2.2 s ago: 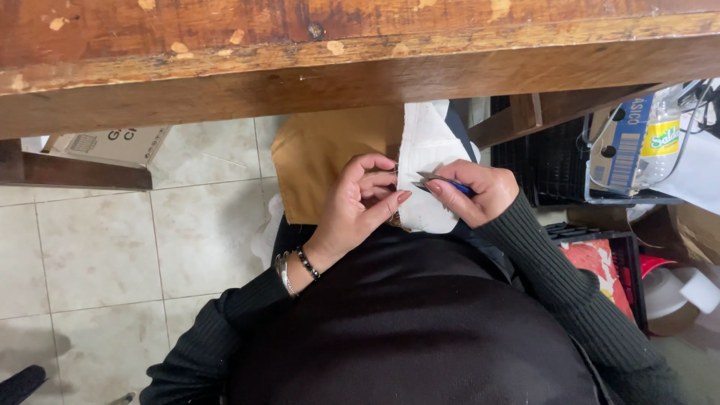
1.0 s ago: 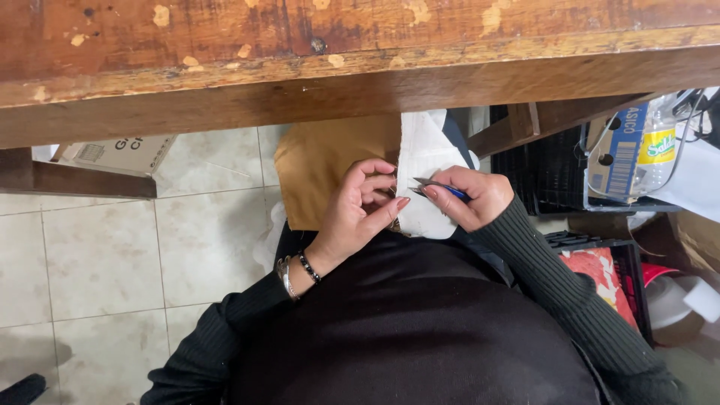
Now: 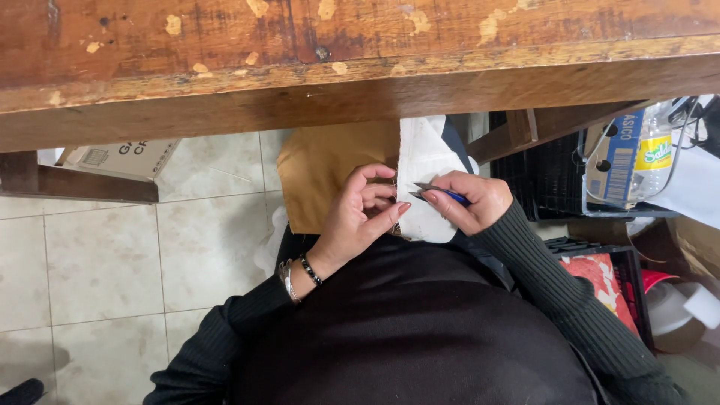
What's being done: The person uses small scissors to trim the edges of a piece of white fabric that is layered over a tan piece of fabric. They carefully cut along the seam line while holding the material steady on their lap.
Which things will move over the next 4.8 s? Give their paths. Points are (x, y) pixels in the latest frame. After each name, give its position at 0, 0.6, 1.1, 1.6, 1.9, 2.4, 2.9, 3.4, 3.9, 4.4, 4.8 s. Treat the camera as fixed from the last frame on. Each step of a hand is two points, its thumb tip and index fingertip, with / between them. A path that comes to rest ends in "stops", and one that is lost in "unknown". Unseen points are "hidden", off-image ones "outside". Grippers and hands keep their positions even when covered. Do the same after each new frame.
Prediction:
white fabric piece: (425, 177) (426, 177) (425, 177) (425, 176) (424, 177) (429, 174) (431, 202) (431, 249) (372, 219) (380, 177) (378, 172)
small blue thread snips: (440, 194) (446, 191) (439, 193) (435, 194) (441, 195) (437, 216) (445, 211) (495, 197) (606, 184) (540, 162) (535, 156)
left hand: (408, 208)/(393, 173) (407, 209)/(392, 174) (406, 209)/(392, 173) (408, 210)/(393, 173) (407, 209)/(394, 172) (408, 214)/(396, 181) (429, 244)/(418, 251) (399, 299)/(404, 262) (303, 131)/(298, 174) (283, 79)/(296, 81) (256, 73)/(273, 87)
right hand: (427, 190)/(430, 196) (436, 189)/(436, 195) (425, 189)/(427, 194) (422, 191)/(423, 195) (433, 192)/(433, 199) (417, 223)/(437, 213) (435, 213)/(393, 194) (457, 229)/(449, 197) (539, 194)/(563, 175) (504, 154)/(498, 153) (509, 153)/(496, 155)

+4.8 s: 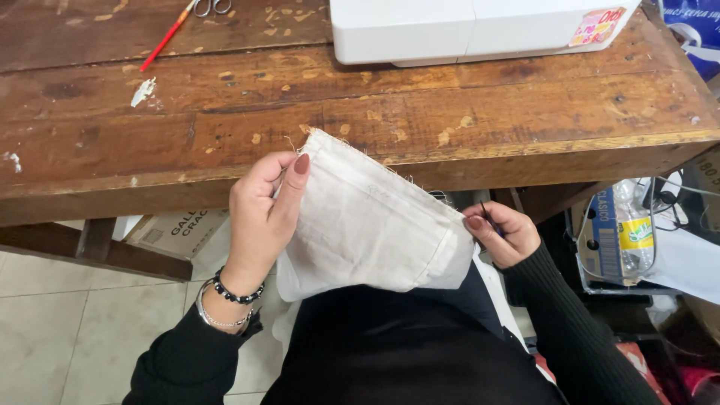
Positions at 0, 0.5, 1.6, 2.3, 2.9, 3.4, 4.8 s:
white fabric piece: (371, 223) (370, 228) (412, 264) (415, 264) (420, 260) (419, 259) (266, 69)
small blue thread snips: (489, 219) (489, 233) (457, 230) (481, 227) (523, 215) (509, 231) (419, 217)
left hand: (301, 159)/(309, 167) (307, 166)/(314, 162) (427, 239)/(423, 227) (406, 238)/(404, 234) (409, 236)/(408, 232) (400, 215)/(389, 223) unknown
right hand: (470, 217)/(463, 219) (464, 233)/(466, 231) (430, 238)/(438, 220) (462, 219)/(465, 217) (498, 211)/(499, 205) (489, 221)/(485, 220) (393, 217)/(396, 215)

